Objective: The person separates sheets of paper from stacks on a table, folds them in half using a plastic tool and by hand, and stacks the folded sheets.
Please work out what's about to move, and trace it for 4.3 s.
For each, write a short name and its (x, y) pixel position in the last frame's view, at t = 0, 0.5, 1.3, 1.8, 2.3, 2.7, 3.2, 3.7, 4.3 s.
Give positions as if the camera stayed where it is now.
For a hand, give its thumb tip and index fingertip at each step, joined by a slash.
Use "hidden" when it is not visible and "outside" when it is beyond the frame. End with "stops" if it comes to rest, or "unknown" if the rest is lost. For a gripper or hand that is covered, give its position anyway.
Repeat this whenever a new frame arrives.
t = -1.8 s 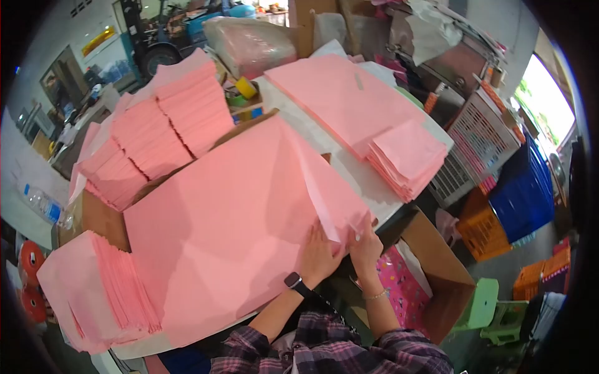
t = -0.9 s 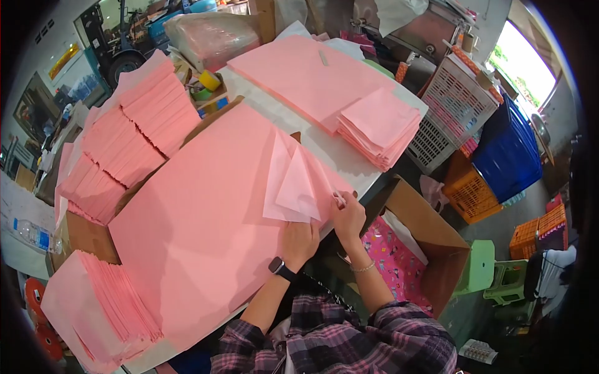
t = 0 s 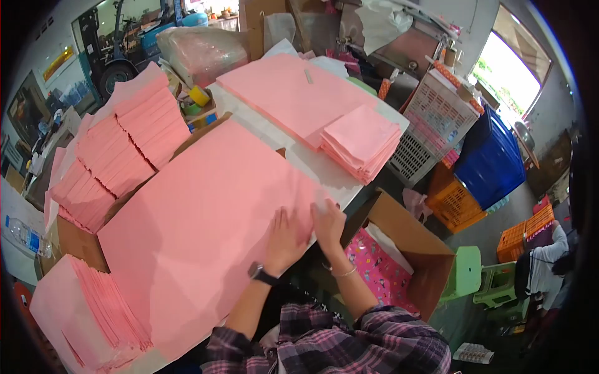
pink paper sheet: (206, 229) (200, 237) (147, 282) (150, 288) (143, 290) (151, 287) (151, 286) (153, 283) (166, 268)
white plastic comb: (323, 201) (225, 253) hidden hidden hidden hidden hidden hidden (140, 333)
left hand: (305, 237)/(297, 209) (167, 320)/(147, 303) outside unknown
right hand: (313, 208)/(320, 204) (231, 269)/(226, 264) (185, 341)/(178, 333) (180, 340)/(176, 337) (177, 347)/(172, 343) (175, 348)/(173, 343) (178, 347)/(171, 342) (179, 347)/(169, 341) (166, 364)/outside

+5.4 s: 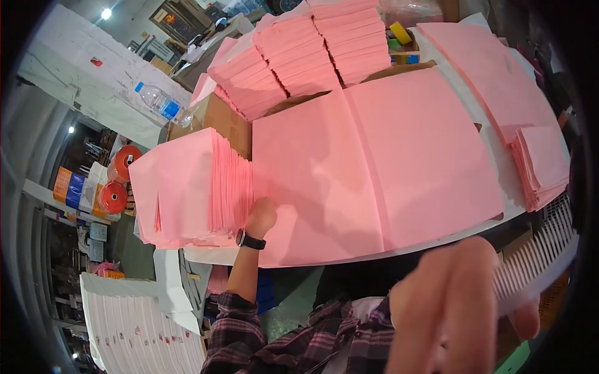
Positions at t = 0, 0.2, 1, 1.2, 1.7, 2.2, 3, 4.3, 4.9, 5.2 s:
pink paper sheet: (314, 178) (315, 178) (312, 182) (311, 177) (311, 171) (315, 182) (315, 186) (355, 190) (356, 183) (354, 184)
white plastic comb: (535, 266) (541, 283) (409, 161) (343, 151) (350, 80) (364, 127) (383, 245) (436, 187) (443, 213) (443, 214)
left hand: (272, 206)/(271, 207) (274, 206)/(272, 207) (287, 207)/(276, 211) (288, 207)/(274, 208) (284, 209)/(270, 209) (275, 203)/(269, 205) (278, 204)/(270, 205) (293, 204)/(302, 203) (301, 207)/(308, 205) (300, 212)/(305, 207)
right hand: (539, 269)/(492, 317) (549, 291)/(529, 326) (424, 169)/(417, 173) (354, 152)/(356, 151) (354, 84)/(355, 84) (408, 273)/(402, 272) (387, 250)/(381, 238) (422, 192)/(427, 200) (423, 203)/(424, 210) (422, 202)/(423, 209)

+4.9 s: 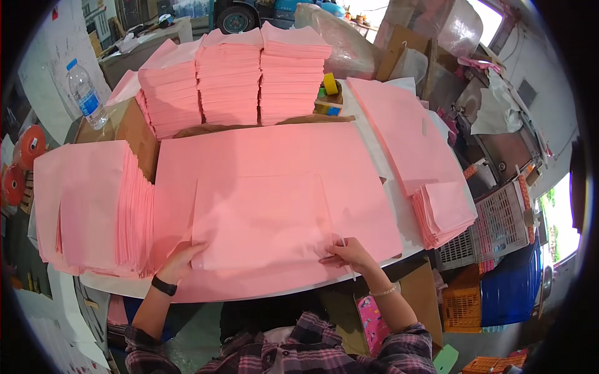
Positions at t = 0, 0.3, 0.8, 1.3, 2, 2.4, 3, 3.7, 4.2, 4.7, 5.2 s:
pink paper sheet: (262, 224) (259, 224) (258, 225) (262, 223) (283, 227) (279, 226) (263, 231) (276, 257) (261, 227) stops
white plastic comb: (346, 254) (346, 255) (342, 247) (343, 239) hidden hidden (355, 250) (350, 232) (341, 233) (333, 226) (334, 221)
left hand: (205, 243)/(212, 241) (204, 248)/(208, 242) (190, 234)/(188, 232) (283, 268)/(269, 238) (294, 239)/(267, 236) (294, 242)/(270, 242) (288, 277)/(273, 244) (246, 285)/(255, 271) (234, 250)/(236, 257) (230, 257)/(220, 245) (226, 257)/(210, 233)
right hand: (327, 246)/(328, 251) (326, 245)/(327, 251) (325, 244)/(326, 250) (334, 240)/(337, 243) (315, 270)/(315, 268) (214, 339)/(207, 333) (332, 263)/(329, 259) (329, 246)/(322, 241) (330, 211)/(316, 227) (319, 233)/(321, 235) (318, 232)/(320, 235)

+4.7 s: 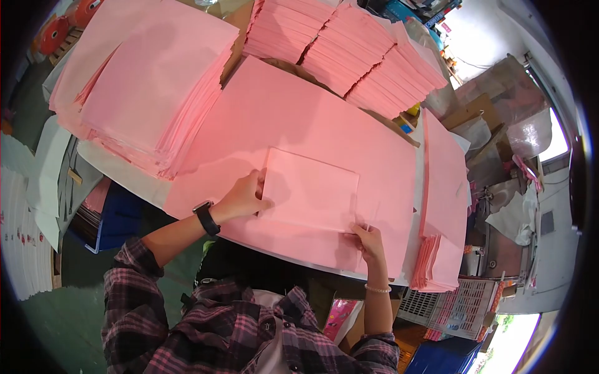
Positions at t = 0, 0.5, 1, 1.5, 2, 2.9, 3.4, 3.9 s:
white plastic comb: (367, 224) (370, 220) (332, 224) (282, 226) (431, 237) (287, 215) (290, 213) (295, 216)
left hand: (272, 203)/(265, 185) (265, 200)/(262, 169) (260, 191)/(272, 174) (259, 216)/(275, 175) (260, 218)/(279, 172) (295, 238)/(295, 250) stops
right hand: (352, 223)/(352, 227) (352, 222)/(350, 226) (307, 220)/(307, 212) (295, 232)/(295, 228) (423, 242)/(418, 243) unknown

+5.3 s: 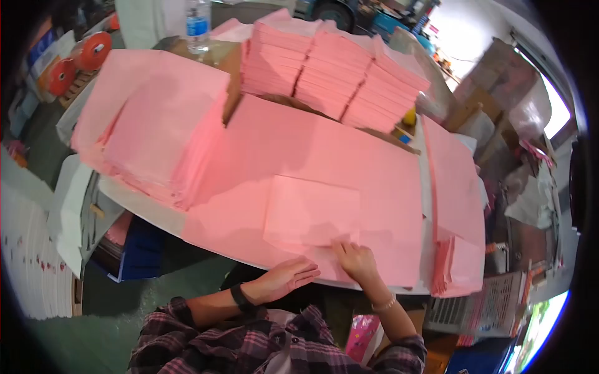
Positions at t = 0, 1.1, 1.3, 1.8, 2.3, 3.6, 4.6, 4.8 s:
pink paper sheet: (314, 213) (116, 94) (117, 97) (120, 95) (114, 90) (123, 88) hidden hidden
white plastic comb: (337, 243) (314, 271) (325, 271) (331, 270) (356, 266) (439, 332) (417, 309) (414, 307)
left hand: (308, 262)/(315, 264) (94, 86)/(94, 87) (95, 87)/(94, 84) (115, 61)/(112, 52) (165, 51)/(163, 56) (128, 68)/(133, 68) (372, 290)/(388, 266) (370, 287)/(386, 262)
right hand: (338, 257)/(336, 247) (310, 279)/(310, 279) (313, 271)/(312, 273) (481, 215)/(448, 156) (486, 187)/(463, 134) (515, 255)/(520, 235) (412, 302)/(410, 300) (409, 301)/(406, 298)

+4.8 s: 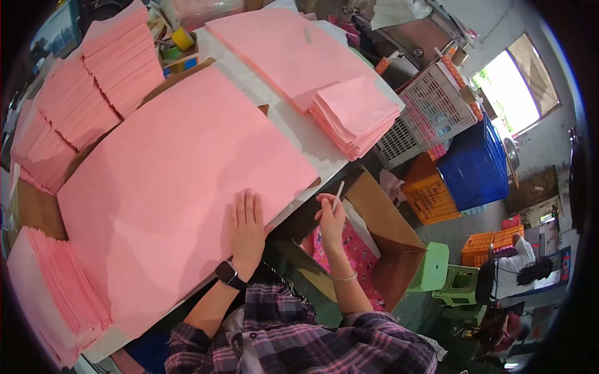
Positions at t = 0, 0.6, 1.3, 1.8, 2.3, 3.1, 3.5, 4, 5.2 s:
white plastic comb: (337, 198) (306, 187) (303, 178) (301, 180) (314, 184) (309, 212) (308, 203) (309, 209) hidden
pink paper sheet: (183, 192) (183, 192) (178, 156) (182, 156) (182, 154) (184, 188) (181, 187) (180, 188) (164, 193)
left hand: (271, 226)/(255, 195) (282, 224)/(266, 193) (281, 205)/(270, 184) (271, 200)/(267, 184) (268, 198)/(262, 182) (289, 208)/(284, 179) (286, 206)/(280, 178) (283, 207)/(280, 180) (132, 301)/(103, 284)
right hand: (325, 198)/(320, 197) (301, 188)/(314, 173) (296, 186)/(305, 169) (283, 187)/(289, 163) (296, 188)/(309, 171) (319, 175)/(300, 182) (303, 176)/(303, 187) (308, 178)/(306, 183) (167, 287)/(160, 281)

